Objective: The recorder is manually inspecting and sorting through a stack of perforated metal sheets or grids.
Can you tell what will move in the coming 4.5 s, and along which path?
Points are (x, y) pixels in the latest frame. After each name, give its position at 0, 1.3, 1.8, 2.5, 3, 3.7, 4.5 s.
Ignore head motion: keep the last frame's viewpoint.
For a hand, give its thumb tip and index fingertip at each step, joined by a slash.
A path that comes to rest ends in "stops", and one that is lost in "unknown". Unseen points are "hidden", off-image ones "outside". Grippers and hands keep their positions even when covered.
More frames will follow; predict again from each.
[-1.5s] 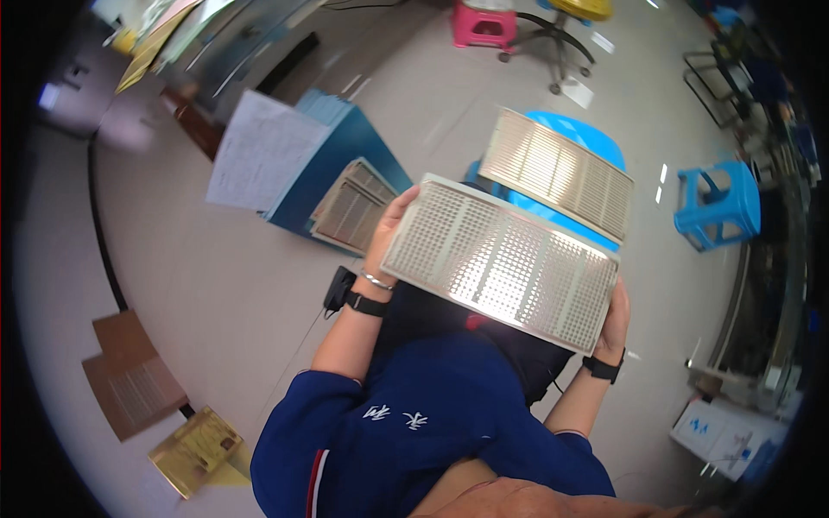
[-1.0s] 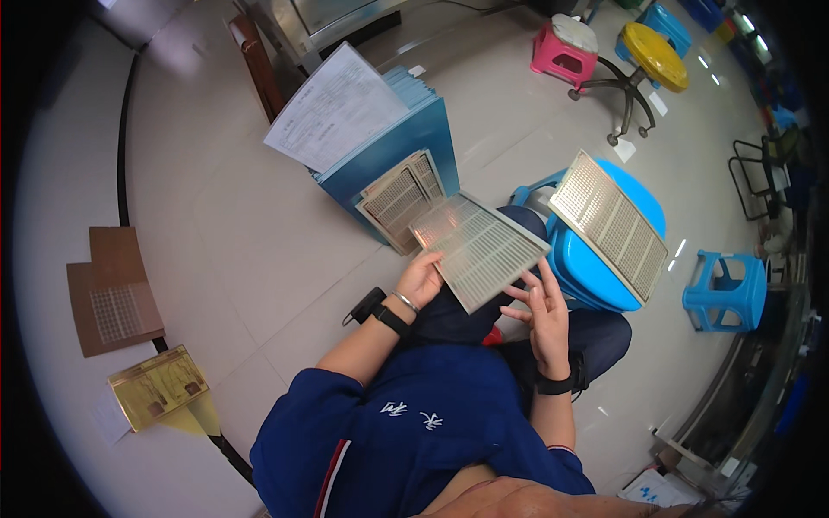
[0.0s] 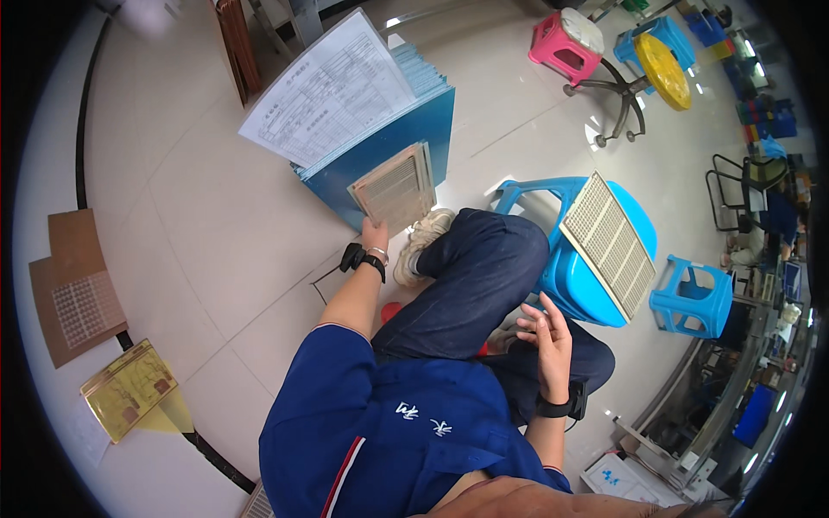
perforated metal sheet: (394, 192) (395, 195) (396, 184) (430, 194) stops
perforated metal sheet: (609, 245) (609, 245) (609, 245) (609, 245) (603, 247) (598, 294) (624, 319)
left hand: (382, 221)/(373, 220) (377, 189)/(373, 203) (367, 192)/(364, 195) (409, 190)/(412, 179) (542, 189)/(542, 180) (539, 244)/(538, 234) (535, 238)/(539, 234)
right hand: (543, 316)/(543, 294) (537, 338)/(535, 318) (546, 345)/(544, 328) (587, 341)/(595, 325) (624, 303)/(628, 299) (601, 350)/(605, 340) (613, 369)/(618, 360)

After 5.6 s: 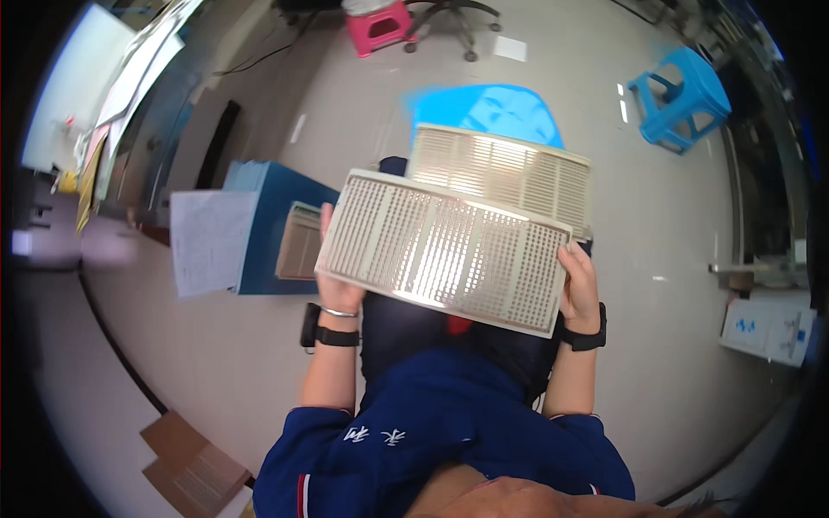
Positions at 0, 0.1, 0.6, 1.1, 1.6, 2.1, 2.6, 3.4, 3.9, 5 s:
perforated metal sheet: (443, 251) (416, 244) (359, 248) (329, 244) (308, 244) (308, 244) (308, 244) (308, 244) (308, 244) hidden
perforated metal sheet: (501, 174) (501, 174) (501, 174) (501, 174) (492, 173) (473, 194) (471, 263) (371, 252) (389, 281) (333, 249)
left hand: (334, 235)/(345, 210) (344, 263)/(363, 242) (348, 282)/(354, 272) (327, 269)/(334, 262) (398, 185)/(399, 174) (362, 220)/(368, 201) (359, 237)/(353, 222) (325, 276)/(340, 256) (376, 293)/(383, 285) (344, 278)/(351, 270)
right hand: (564, 245)/(550, 227) (515, 246)/(504, 227) (445, 257)/(439, 227) (556, 224)/(560, 202) (558, 227)/(570, 204) (583, 232)/(592, 212) (588, 249)/(589, 246) (423, 282)/(419, 267) (394, 304)/(386, 277) (430, 278)/(424, 261)

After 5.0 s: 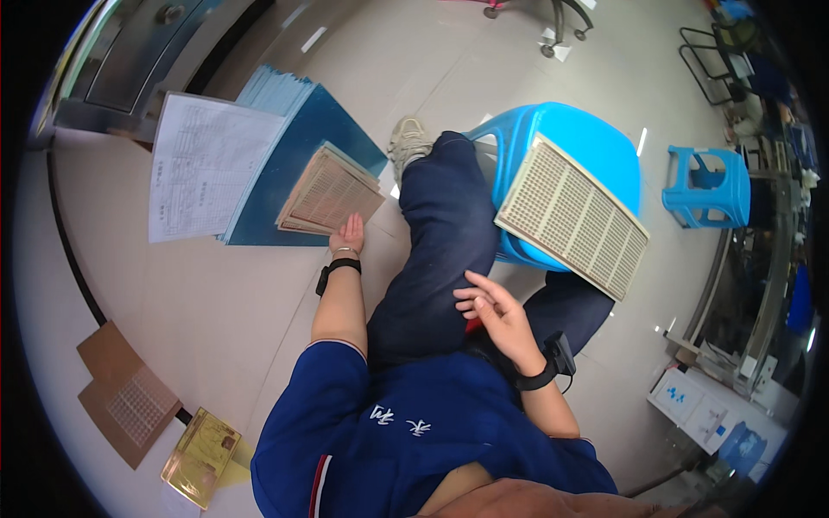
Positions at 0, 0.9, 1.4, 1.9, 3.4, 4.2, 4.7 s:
perforated metal sheet: (573, 215) (586, 219) (599, 268) (575, 326) (393, 250) (331, 190) (343, 198)
left hand: (338, 229)/(346, 221) (504, 205)/(503, 178) (475, 237)/(481, 217) (451, 235)/(457, 216) (367, 247)/(378, 242) (337, 225)/(345, 214) (356, 238)/(359, 233)
right hand: (480, 298)/(472, 273) (611, 283)/(625, 268) (635, 314)/(640, 298) (621, 322)/(632, 313) (457, 304)/(462, 263) (492, 290)/(491, 261) (584, 291)/(572, 275)

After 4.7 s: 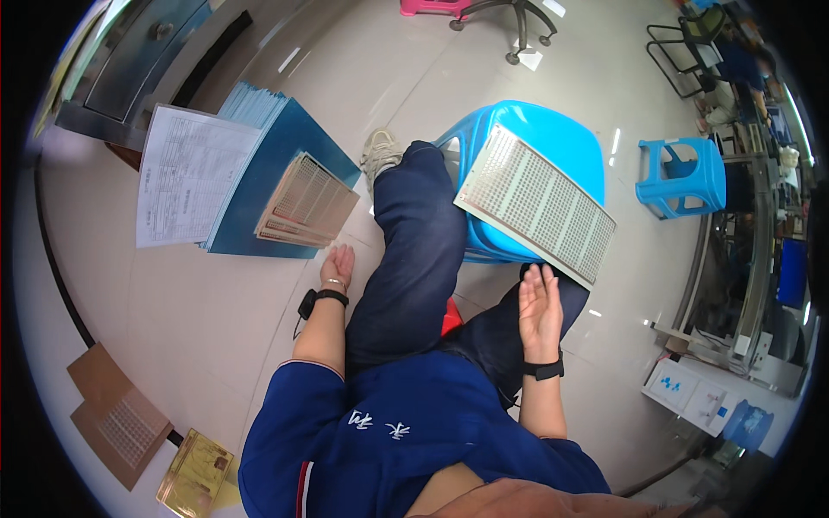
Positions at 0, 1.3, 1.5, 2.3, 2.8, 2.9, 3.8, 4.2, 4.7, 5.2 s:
perforated metal sheet: (536, 205) (505, 230) (506, 231) (495, 281) (494, 269) (494, 269) (491, 267) (489, 258) (485, 230) (480, 278)
left hand: (331, 250)/(335, 245) (402, 235)/(418, 239) (404, 239)/(417, 242) (411, 254)/(417, 244) (401, 253)/(412, 231) (401, 252)/(412, 230) (397, 248)/(406, 222) (371, 232)/(381, 208) (365, 236)/(370, 214) (372, 237)/(375, 227)
right hand: (556, 279)/(543, 266) (564, 289)/(561, 277) (564, 291)/(561, 280) (603, 304)/(603, 305) (602, 299)/(605, 289) (602, 299)/(605, 288) (601, 297)/(605, 282) (603, 295)/(608, 271) (585, 296)/(582, 281) (591, 293)/(598, 289)

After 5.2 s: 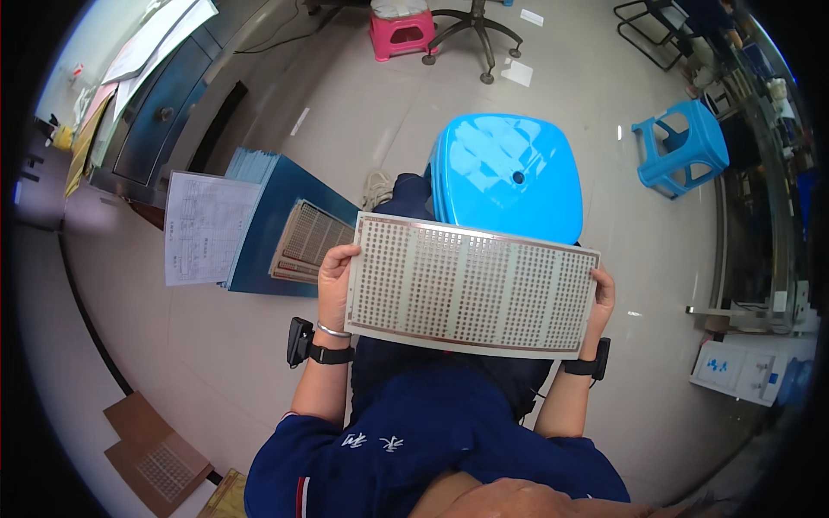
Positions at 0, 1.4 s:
perforated metal sheet: (470, 286) (338, 244)
left hand: (355, 258)/(354, 249) (335, 278)/(345, 267)
right hand: (585, 279)/(590, 272) (487, 243)/(486, 223)

